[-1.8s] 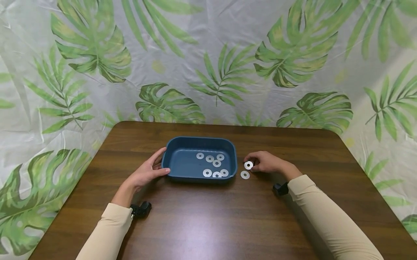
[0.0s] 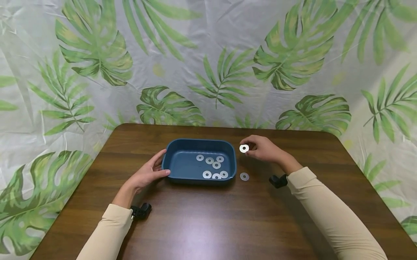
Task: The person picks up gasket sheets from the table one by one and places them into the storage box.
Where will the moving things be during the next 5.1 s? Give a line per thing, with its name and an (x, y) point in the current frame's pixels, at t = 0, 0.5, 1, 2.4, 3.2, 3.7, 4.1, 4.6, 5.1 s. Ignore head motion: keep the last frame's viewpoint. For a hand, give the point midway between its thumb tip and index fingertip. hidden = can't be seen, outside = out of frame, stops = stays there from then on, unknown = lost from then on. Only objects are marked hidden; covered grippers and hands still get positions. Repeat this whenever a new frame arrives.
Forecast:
silver ring gasket: (244, 148) (236, 146) (218, 147) (198, 153) (200, 167) stops
right hand: (245, 149) (237, 147) (219, 148) (200, 153) (224, 149) (246, 159) (255, 169) (250, 174) (246, 175)

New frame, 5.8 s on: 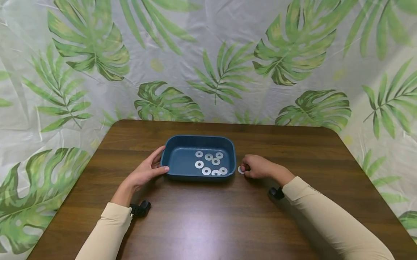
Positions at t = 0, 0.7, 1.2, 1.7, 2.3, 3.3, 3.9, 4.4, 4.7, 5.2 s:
right hand: (248, 172) (246, 169) (245, 169) (247, 171) (243, 167) (247, 162) (246, 162) (249, 165) stops

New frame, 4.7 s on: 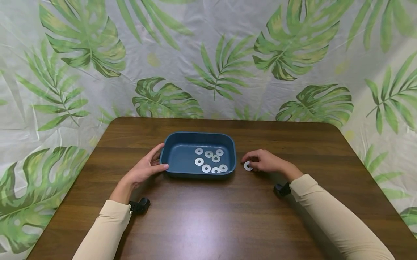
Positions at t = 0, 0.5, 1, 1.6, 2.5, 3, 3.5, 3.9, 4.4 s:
silver ring gasket: (248, 166) (249, 165) (249, 166) (251, 159) (239, 133) (217, 133) (196, 141) (192, 145) (189, 165)
right hand: (248, 163) (249, 164) (250, 166) (251, 159) (239, 135) (218, 135) (197, 143) (192, 147) (194, 142)

